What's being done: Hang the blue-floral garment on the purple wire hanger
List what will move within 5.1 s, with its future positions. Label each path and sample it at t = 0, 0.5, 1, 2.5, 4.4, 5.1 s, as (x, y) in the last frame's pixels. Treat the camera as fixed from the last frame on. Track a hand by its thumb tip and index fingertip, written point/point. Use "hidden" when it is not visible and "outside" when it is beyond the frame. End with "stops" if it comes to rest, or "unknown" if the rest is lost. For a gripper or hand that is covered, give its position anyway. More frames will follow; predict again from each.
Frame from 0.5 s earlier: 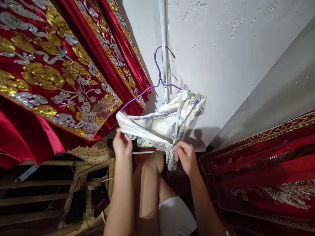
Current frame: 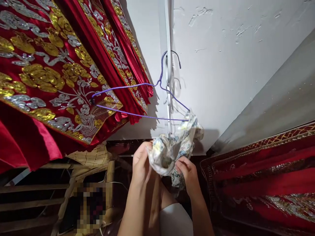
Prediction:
white garment with blue floral print: (175, 149) (169, 181) (165, 150) (169, 156) (179, 153) (119, 230)
purple wire hanger: (153, 97) (153, 97) (153, 97) (153, 97) (153, 97) (102, 160)
left hand: (149, 148)/(153, 151) (164, 157)/(171, 153) (132, 154)/(123, 165) (139, 163)/(134, 165) (132, 110)/(135, 114) (135, 109)/(152, 115)
right hand: (177, 160)/(176, 168) (168, 178)/(165, 167) (180, 112)/(181, 115) (189, 122)/(194, 127) unknown

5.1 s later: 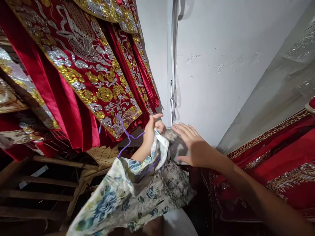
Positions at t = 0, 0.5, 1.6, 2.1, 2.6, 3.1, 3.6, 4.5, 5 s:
white garment with blue floral print: (140, 190) (174, 146) (166, 138) (167, 139) (164, 140) (170, 138) (167, 137) (169, 132) (183, 140)
purple wire hanger: (132, 143) (189, 108) (174, 108) stops
right hand: (176, 161)/(168, 133) (208, 129)/(209, 116) (174, 160)/(173, 167) (177, 163)/(177, 171) (178, 168)/(181, 179) (173, 171)/(173, 180) (178, 112)/(178, 116) (175, 142)/(176, 148) (178, 148)/(179, 155)

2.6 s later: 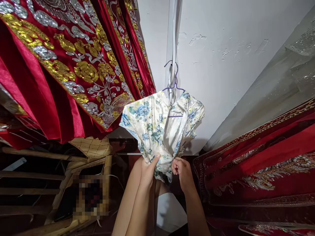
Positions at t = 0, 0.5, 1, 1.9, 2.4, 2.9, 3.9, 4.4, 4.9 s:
white garment with blue floral print: (160, 131) (166, 129) (163, 128) (165, 123) (180, 132) (180, 158) (164, 134) (164, 137) (158, 135)
left hand: (159, 155)/(157, 150) (169, 162)/(169, 163) (164, 160)/(165, 163) (121, 111)/(122, 111) (160, 124)/(160, 131) (176, 143)/(177, 140) (136, 112)/(139, 111) (136, 122)/(129, 127) (140, 103)/(144, 102)
right hand: (173, 160)/(176, 170) (168, 162)/(168, 172) (177, 101)/(177, 105) (171, 133)/(172, 140) (174, 139)/(174, 147) (177, 153)/(175, 152) (189, 123)/(190, 124) (189, 121)/(191, 123) (180, 126)/(180, 129)

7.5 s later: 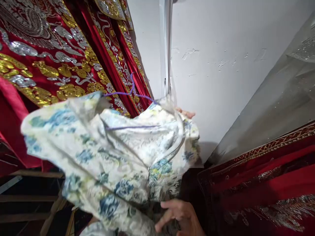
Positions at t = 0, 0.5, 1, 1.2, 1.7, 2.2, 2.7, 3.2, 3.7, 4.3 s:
white garment with blue floral print: (128, 164) (164, 152) (154, 147) (152, 146) (168, 145) (167, 146) (167, 146) (156, 138) (170, 161) (166, 183)
purple wire hanger: (132, 104) (164, 111) stops
right hand: outside/(160, 204) (177, 184)/(172, 193) (166, 165)/(165, 173) (172, 171)/(173, 183) (166, 175)/(163, 186) (168, 120)/(164, 127) (169, 126)/(166, 132) (171, 150)/(174, 159) (167, 158)/(165, 167) (163, 166)/(167, 170)

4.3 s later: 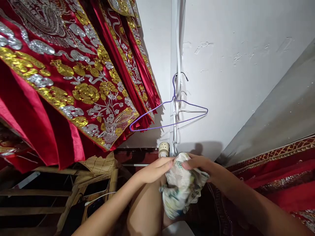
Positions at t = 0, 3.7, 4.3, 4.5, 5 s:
white garment with blue floral print: (182, 185) (169, 148) (173, 142) (174, 140) (168, 140)
purple wire hanger: (172, 110) (192, 110) (182, 107) stops
left hand: (175, 163)/(184, 170) (148, 141)/(160, 141) (170, 161)/(167, 154) (175, 168)/(172, 158) (175, 172)/(170, 165)
right hand: (180, 166)/(182, 170) (207, 138)/(210, 116) (188, 161)/(188, 156) (176, 174)/(176, 178) (178, 171)/(179, 175)

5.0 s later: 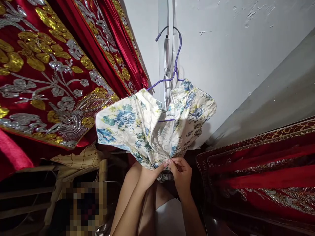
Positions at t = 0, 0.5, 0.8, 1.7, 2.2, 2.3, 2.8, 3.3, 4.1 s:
white garment with blue floral print: (157, 128) (167, 129) (169, 127) (178, 131) (177, 129) (172, 121) (178, 133) (185, 163) (165, 154)
left hand: (166, 162)/(161, 154) (167, 168)/(167, 166) (169, 170)/(168, 175) (175, 98)/(173, 107) (178, 94)/(179, 100) (154, 84)/(157, 90) (131, 129)/(132, 131) (196, 165)/(200, 171) (137, 163)/(133, 169)
right hand: (169, 161)/(170, 164) (169, 169)/(169, 170) (176, 153)/(177, 159) (181, 108)/(181, 112) (185, 111)/(184, 114) (181, 123)/(181, 127) (194, 145)/(192, 149) (190, 138)/(177, 156) (175, 110)/(172, 111)

